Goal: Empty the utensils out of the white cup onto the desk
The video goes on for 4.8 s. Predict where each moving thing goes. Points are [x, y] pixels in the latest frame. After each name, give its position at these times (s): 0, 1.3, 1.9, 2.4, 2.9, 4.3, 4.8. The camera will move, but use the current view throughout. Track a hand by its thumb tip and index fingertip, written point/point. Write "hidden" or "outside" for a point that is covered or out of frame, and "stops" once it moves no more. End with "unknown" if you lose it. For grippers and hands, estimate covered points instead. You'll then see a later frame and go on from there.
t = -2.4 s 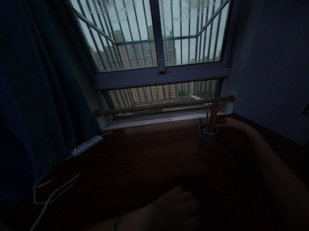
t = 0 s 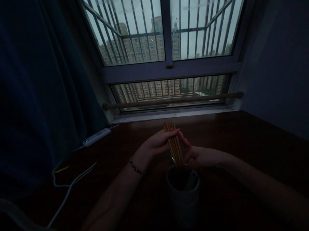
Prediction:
white cup: [183, 191] [187, 210] [187, 211] [180, 173] [159, 148] [103, 152] [108, 153]
bunch of wooden chopsticks: [174, 146] [122, 154] [120, 155] [116, 156] stops
metal spoons: [173, 163] [171, 174] [171, 175] [176, 146] [163, 130] hidden hidden
white ceramic soup spoon: [192, 181] [192, 212] [192, 213] [185, 169] [166, 143] [115, 146] [119, 149]
left hand: [181, 131]/[182, 140] [131, 136]/[129, 139] [132, 138]/[128, 138] [145, 131]/[143, 127] [166, 151]/[158, 137] [115, 153]/[98, 146] [117, 156]/[101, 147]
right hand: [187, 171]/[192, 172] [188, 195]/[183, 194] [188, 195]/[183, 195] [181, 158]/[180, 160] [164, 137]/[165, 141] unknown

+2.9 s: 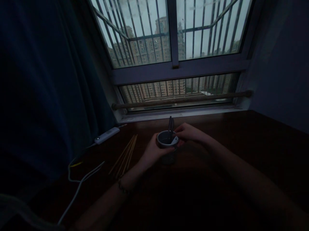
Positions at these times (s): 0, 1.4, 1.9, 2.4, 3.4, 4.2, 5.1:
white cup: [167, 146] [115, 148] [119, 150] [120, 150] [109, 145] [108, 149] [106, 150]
metal spoons: [171, 128] hidden hidden [135, 153] stops
white ceramic soup spoon: [174, 141] [125, 144] [128, 146] [129, 147] [125, 137] [144, 146] [144, 148]
left hand: [174, 149]/[166, 135] [126, 150]/[110, 143] [128, 152]/[113, 144] [129, 153]/[114, 144] [120, 147]/[103, 142] [123, 148]/[100, 144] [144, 161]/[145, 155]

